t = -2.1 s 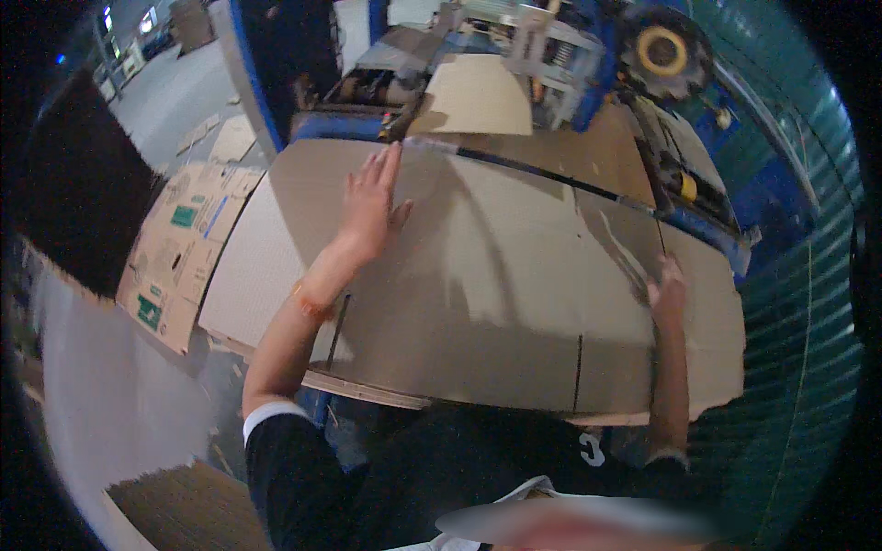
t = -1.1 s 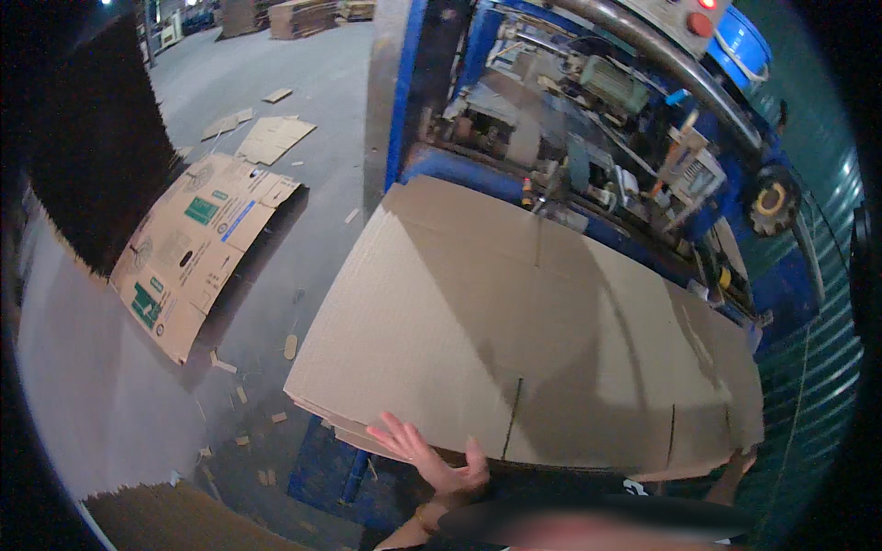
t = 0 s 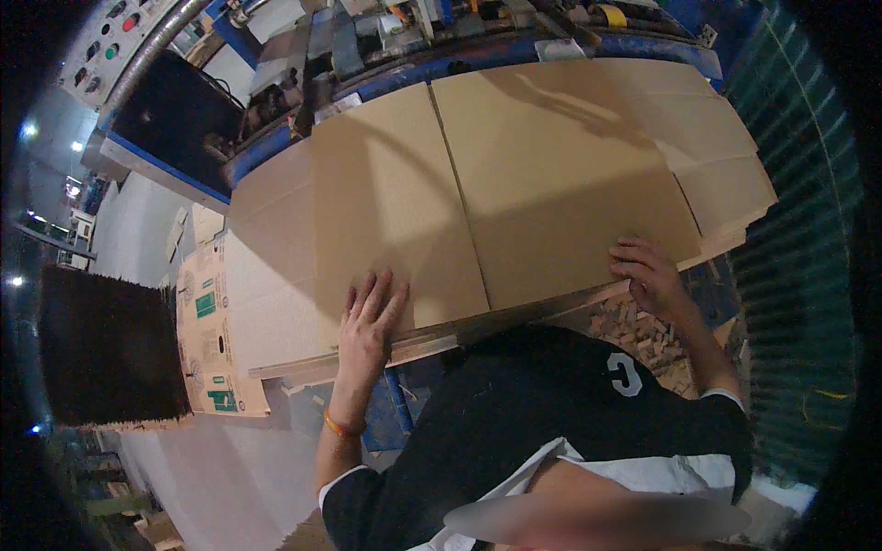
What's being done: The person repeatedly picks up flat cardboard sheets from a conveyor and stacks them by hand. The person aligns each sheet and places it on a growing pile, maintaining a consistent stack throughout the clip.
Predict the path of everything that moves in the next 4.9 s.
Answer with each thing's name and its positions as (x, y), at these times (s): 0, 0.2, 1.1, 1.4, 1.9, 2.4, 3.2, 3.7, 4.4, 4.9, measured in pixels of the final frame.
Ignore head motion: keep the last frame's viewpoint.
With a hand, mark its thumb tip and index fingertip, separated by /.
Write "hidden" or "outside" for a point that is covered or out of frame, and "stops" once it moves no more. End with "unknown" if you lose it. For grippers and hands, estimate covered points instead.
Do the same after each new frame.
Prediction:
brown slotted cardboard sheet: (496, 193) (492, 167) (465, 16) hidden hidden hidden hidden hidden hidden hidden
brown slotted cardboard sheet: (689, 152) (689, 152) (689, 152) (467, 203) (396, 245) (463, 201) (476, 126) (468, 51) hidden hidden
brown slotted cardboard sheet: hidden hidden hidden hidden hidden hidden (495, 260) (495, 260) (516, 168) (429, 168)
left hand: (388, 316)/(405, 285) (378, 292)/(389, 257) (257, 254)/(216, 255) (271, 314)/(241, 334) (229, 367)/(219, 372) (285, 340)/(277, 333) (361, 240)/(372, 205) (362, 160)/(338, 119) (233, 339)/(205, 350) (206, 347)/(208, 329)
right hand: (632, 281)/(615, 269) (623, 246)/(608, 223) (699, 168)/(720, 156) (717, 203)/(728, 199) (768, 167)/(764, 162) (715, 238)/(731, 214) (593, 208)/(582, 161) (568, 125)/(567, 94) (739, 191)/(747, 186) (743, 127)/(753, 112)

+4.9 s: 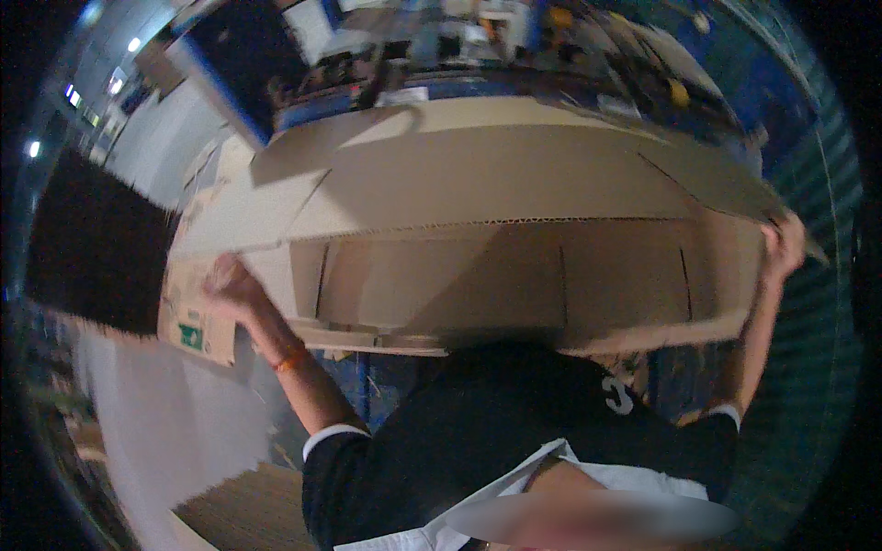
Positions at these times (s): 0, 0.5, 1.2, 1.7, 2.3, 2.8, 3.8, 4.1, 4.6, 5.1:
brown slotted cardboard sheet: (482, 172) (473, 118) (425, 204) (385, 223) (515, 221) (510, 204) (506, 208) (506, 203) (521, 193) (526, 98)
left hand: (202, 272)/(210, 257) (253, 246)/(288, 240) (287, 308)/(284, 302) (231, 319)/(238, 312) (372, 290)/(395, 261) (389, 297)/(418, 269) (363, 181)/(346, 161) (364, 177)/(334, 156) (406, 288)/(404, 226) (423, 131)/(411, 87)

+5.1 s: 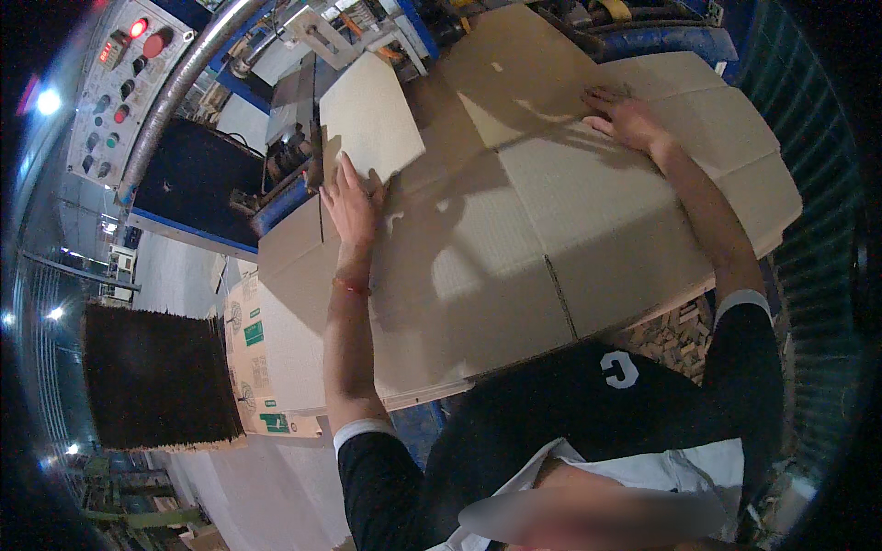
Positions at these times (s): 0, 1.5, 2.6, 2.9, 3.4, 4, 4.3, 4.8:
brown slotted cardboard sheet: (503, 241) (517, 211) (486, 256) (486, 241) (509, 240) (495, 187) (483, 119) (471, 32)
left hand: (380, 188)/(345, 155) (269, 401)/(270, 388) (279, 411)/(279, 407) (259, 399)/(264, 384) (431, 363)/(448, 335) (389, 307)/(399, 281) (372, 201)/(370, 170) (302, 342)/(271, 346)
right hand: (592, 134)/(585, 101) (790, 158)/(799, 148) (696, 261)/(669, 253) (709, 250)/(684, 239) (667, 296)/(650, 288) (652, 243)/(639, 185) (600, 139)/(601, 111) (733, 192)/(762, 183)

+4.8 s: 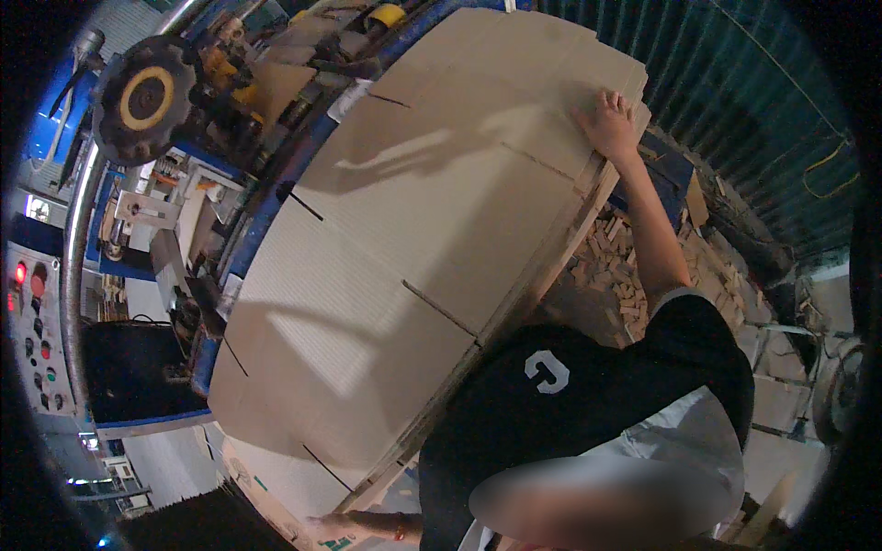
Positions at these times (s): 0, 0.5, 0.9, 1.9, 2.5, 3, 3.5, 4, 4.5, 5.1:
brown slotted cardboard sheet: (400, 234) (379, 265) (369, 305) (352, 269) (278, 210) (187, 212) hidden hidden hidden hidden
brown slotted cardboard sheet: hidden hidden hidden (335, 355) (335, 355) (335, 355) (330, 364) (335, 368) (356, 331) (308, 241)
left hand: (286, 468)/(265, 484) (300, 507)/(307, 515) (295, 503)/(295, 491) (346, 436)/(321, 407) (256, 332)/(230, 316) (301, 492)/(298, 519) (288, 507)/(282, 530) (290, 512)/(284, 510) (376, 448)/(361, 420) (289, 377)/(272, 348)
right hand: (573, 106)/(597, 77) (624, 39)/(632, 26) (639, 88)/(643, 55) (511, 252)/(477, 228) (403, 156)/(386, 133) (578, 109)/(589, 80) (607, 75)/(610, 70) (640, 77)/(642, 56) (547, 287)/(525, 290) (458, 213)/(419, 175)

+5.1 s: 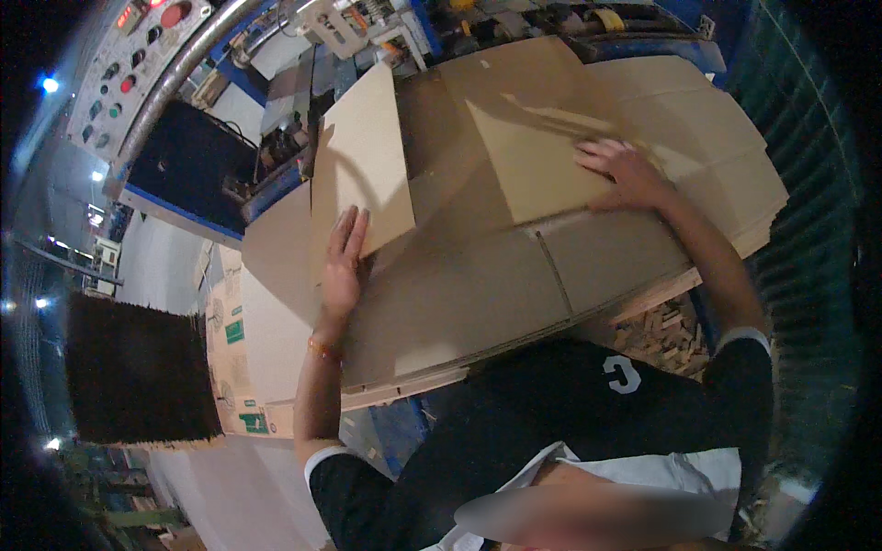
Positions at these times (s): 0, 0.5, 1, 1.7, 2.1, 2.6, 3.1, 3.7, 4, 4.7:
brown slotted cardboard sheet: (475, 145) (454, 69) hidden hidden hidden hidden hidden hidden hidden hidden
brown slotted cardboard sheet: (503, 275) (503, 275) (503, 275) (490, 236) (488, 223) (464, 135) (460, 64) hidden hidden hidden
brown slotted cardboard sheet: hidden hidden hidden hidden (511, 202) (511, 202) (511, 202) (511, 202) (494, 206) (493, 227)
left hand: (362, 249)/(367, 213) (332, 236)/(295, 207) (288, 368)/(271, 375) (296, 387)/(286, 377) (386, 359)/(396, 321) (359, 251)/(351, 209) (302, 257)/(258, 242) (268, 371)/(250, 382) (207, 393)/(202, 375) (379, 364)/(382, 330)
right hand: (597, 210)/(583, 160) (620, 155)/(629, 121) (741, 194)/(756, 192) (727, 276)/(740, 256) (630, 302)/(612, 283) (582, 204)/(569, 149) (624, 156)/(636, 123) (714, 190)/(741, 183) (760, 172)/(772, 170) (641, 312)/(627, 289)

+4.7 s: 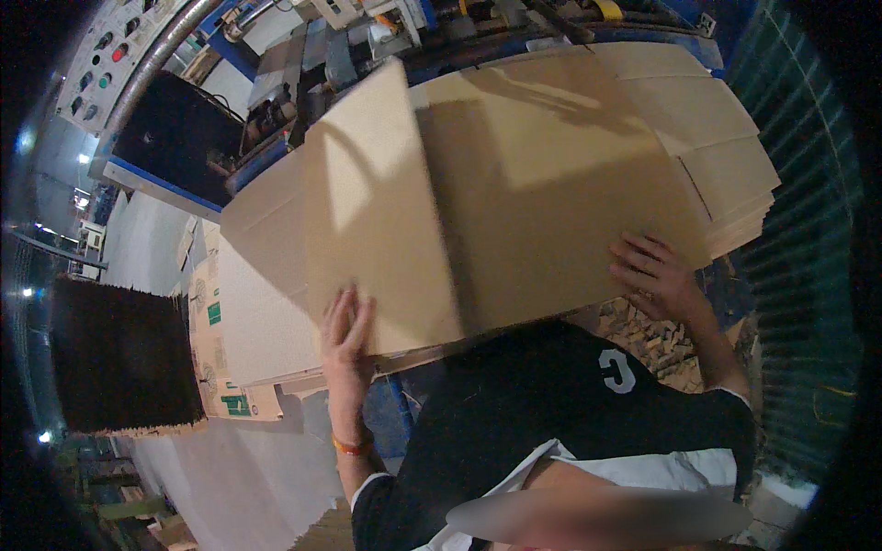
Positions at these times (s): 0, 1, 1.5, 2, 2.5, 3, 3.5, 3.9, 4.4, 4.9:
brown slotted cardboard sheet: (482, 200) (452, 81) (460, 17) hidden hidden hidden hidden hidden hidden hidden
brown slotted cardboard sheet: (696, 138) (696, 138) (696, 138) (548, 158) (483, 204) (490, 197) (471, 148) (453, 81) (430, 16) hidden
brown slotted cardboard sheet: hidden hidden hidden hidden hidden (495, 198) (495, 198) (495, 198) (495, 198) (472, 201)
left hand: (362, 339)/(366, 303) (340, 164)/(327, 132) (273, 287)/(233, 278) (253, 354)/(237, 359) (255, 363)/(247, 356) (390, 323)/(410, 284) (367, 270)/(379, 231) (350, 155)/(347, 117) (265, 315)/(234, 316) (253, 346)/(230, 365)
right hand: (630, 293)/(617, 268) (543, 125)/(536, 98) (682, 173)/(707, 158) (752, 171)/(768, 177) (747, 252)/(760, 233) (665, 275)/(640, 255) (633, 219)/(621, 188) (580, 117)/(576, 93) (701, 175)/(723, 157) (717, 183)/(734, 172)

